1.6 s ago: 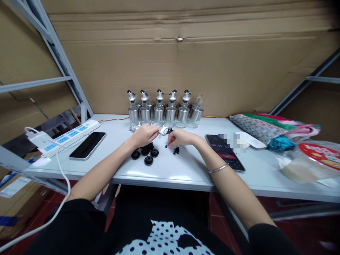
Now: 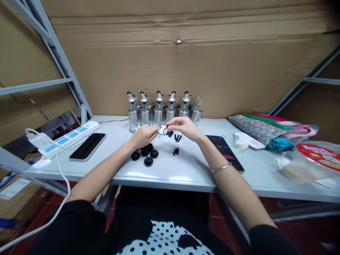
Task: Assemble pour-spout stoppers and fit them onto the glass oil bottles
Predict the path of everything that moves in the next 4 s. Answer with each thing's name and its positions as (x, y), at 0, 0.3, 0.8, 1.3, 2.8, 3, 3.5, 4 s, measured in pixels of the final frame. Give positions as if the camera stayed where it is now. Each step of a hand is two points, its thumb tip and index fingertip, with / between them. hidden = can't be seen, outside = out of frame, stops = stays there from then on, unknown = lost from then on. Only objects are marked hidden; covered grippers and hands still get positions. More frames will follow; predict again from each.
silver pour spout: (162, 130) (160, 129) (162, 129) (166, 122) (170, 118) (169, 119) (168, 119) (165, 122)
black round stopper base: hidden hidden hidden (155, 137) (161, 130) (161, 129) (161, 126) (161, 125)
left hand: (158, 132)/(159, 133) (156, 131)/(159, 133) (158, 132)/(157, 135) (158, 135)/(151, 136) (157, 132)/(161, 129) (158, 132)/(161, 128) (159, 130)/(158, 128) (159, 131)/(160, 121)
right hand: (167, 129)/(166, 125) (166, 128)/(165, 126) (165, 127)/(166, 125) (170, 119)/(173, 120) (173, 117)/(175, 117) (172, 116)/(174, 117) (171, 116)/(174, 116) (168, 120)/(168, 120)

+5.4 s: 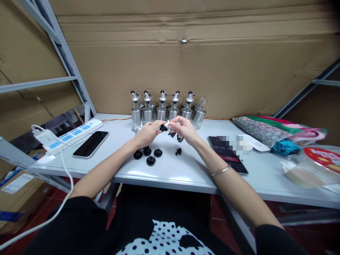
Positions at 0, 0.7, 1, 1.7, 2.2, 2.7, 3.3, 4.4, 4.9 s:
silver pour spout: (167, 125) (165, 124) (164, 125) (162, 126) (162, 128) (162, 130) (163, 122) (166, 127) (161, 129)
black round stopper base: (163, 128) (163, 127) (162, 127) (161, 129) (161, 131) (162, 134) (164, 127) (166, 135) (160, 134)
left hand: (160, 130)/(166, 124) (163, 129)/(166, 122) (163, 130)/(165, 121) (161, 133)/(158, 135) (162, 135)/(159, 137) (159, 137)/(157, 140) (163, 132)/(161, 127) (166, 139)/(171, 131) (159, 135)/(164, 135)
right hand: (168, 122)/(172, 123) (167, 125)/(168, 124) (165, 129)/(164, 125) (163, 134)/(160, 127) (164, 136)/(162, 130) (166, 138)/(163, 133) (165, 132)/(169, 125) (167, 124)/(167, 127) (179, 136)/(177, 136)

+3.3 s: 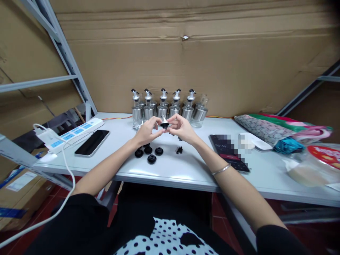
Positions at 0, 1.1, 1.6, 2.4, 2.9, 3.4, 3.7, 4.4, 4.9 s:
silver pour spout: (164, 120) (167, 126) (162, 128) (162, 129) stops
black round stopper base: (165, 125) (167, 133) (161, 133) hidden hidden hidden hidden hidden hidden
black spout lever cap: hidden (181, 137) (179, 135) (167, 128) stops
left hand: (164, 130)/(162, 125) (167, 138)/(172, 130) (160, 134)/(165, 134) (167, 134)/(166, 136) (161, 134)/(164, 126) (163, 133)/(167, 124) (167, 134)/(166, 124) (168, 138)/(163, 125) (169, 137)/(163, 123)
right hand: (166, 130)/(170, 123) (168, 122)/(168, 125) (180, 134)/(178, 134) (167, 131)/(167, 132) (167, 124)/(169, 123) (165, 126)/(168, 126) stops

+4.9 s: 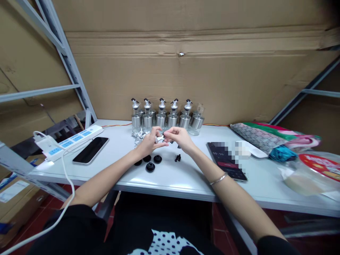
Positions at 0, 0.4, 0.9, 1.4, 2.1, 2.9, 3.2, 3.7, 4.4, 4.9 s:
black spout lever cap: (165, 138) (163, 137) (163, 138) (163, 138) (163, 139) (164, 135) (164, 132) (163, 133) (161, 132) (159, 129)
left hand: (167, 145)/(161, 131) (167, 147)/(161, 131) (166, 147)/(162, 132) (165, 145)/(163, 130) (163, 145)/(164, 131) (163, 136)/(162, 139) (163, 136)/(162, 135) (164, 137)/(162, 135) (162, 135)/(160, 132) (162, 132)/(156, 130)
right hand: (163, 134)/(166, 135) (164, 135)/(164, 135) (163, 141)/(165, 137) (163, 141)/(165, 137) (162, 141)/(165, 138) (163, 138)/(165, 134) (164, 135)/(166, 132) (164, 135)/(161, 133) (159, 139)/(164, 135) (156, 141)/(164, 133)

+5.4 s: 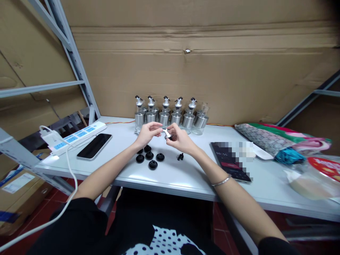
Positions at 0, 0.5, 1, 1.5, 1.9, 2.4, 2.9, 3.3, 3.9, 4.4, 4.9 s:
silver pour spout: (167, 133) (171, 134) (171, 134) (172, 135) (171, 136) (170, 139) (170, 140) (173, 138) (207, 106) (212, 103) (173, 123)
black spout lever cap: (164, 129) (167, 133) (167, 132) (169, 132) (167, 133) (166, 136) (165, 140) (167, 138) (192, 117) (211, 101) (170, 121)
steel-sleeved glass oil bottle: (201, 122) (201, 122) (201, 122) (201, 122) (201, 122) (201, 122) (201, 122) (201, 122) (201, 121) (206, 121) (167, 135)
left hand: (165, 130)/(162, 127) (169, 137)/(167, 136) (169, 134)/(166, 136) (168, 134)/(165, 138) (169, 133)/(165, 136) (170, 134)/(168, 139) (168, 137)/(165, 140) (170, 135)/(163, 138) (166, 130)/(163, 130) (159, 122)/(154, 127) (169, 142)/(168, 127)
right hand: (168, 140)/(167, 132) (165, 140)/(168, 128) (164, 138)/(170, 126) (164, 139)/(170, 127) (161, 141)/(167, 127) (161, 143)/(167, 131) (159, 145)/(167, 135) (162, 141)/(173, 136) (201, 111)/(205, 107) (203, 105)/(208, 105) (166, 123)/(169, 122)

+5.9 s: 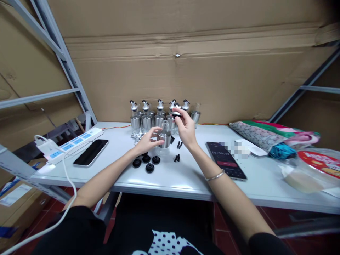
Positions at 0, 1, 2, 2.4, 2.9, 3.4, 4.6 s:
silver pour spout: (176, 110) (166, 117) (211, 93) (204, 105) (201, 104) stops
black round stopper base: (176, 115) (165, 123) (209, 99) (205, 103) (202, 107) (199, 110) (199, 110)
black spout lever cap: (176, 105) (167, 114) (212, 88) (204, 101) stops
steel-sleeved glass oil bottle: (164, 139) (163, 142) (196, 120) (197, 121) stops
left hand: (164, 143)/(162, 130) (167, 144)/(161, 119) (162, 142)/(164, 131) (158, 138)/(162, 135) (144, 133)/(146, 132) (150, 139)/(149, 132) (151, 142)/(152, 139)
right hand: (175, 117)/(171, 110) (172, 131)/(159, 120) (200, 103)/(202, 99) (199, 111)/(203, 109) (195, 113)/(198, 110) (163, 136)/(162, 134) (159, 138)/(155, 136)

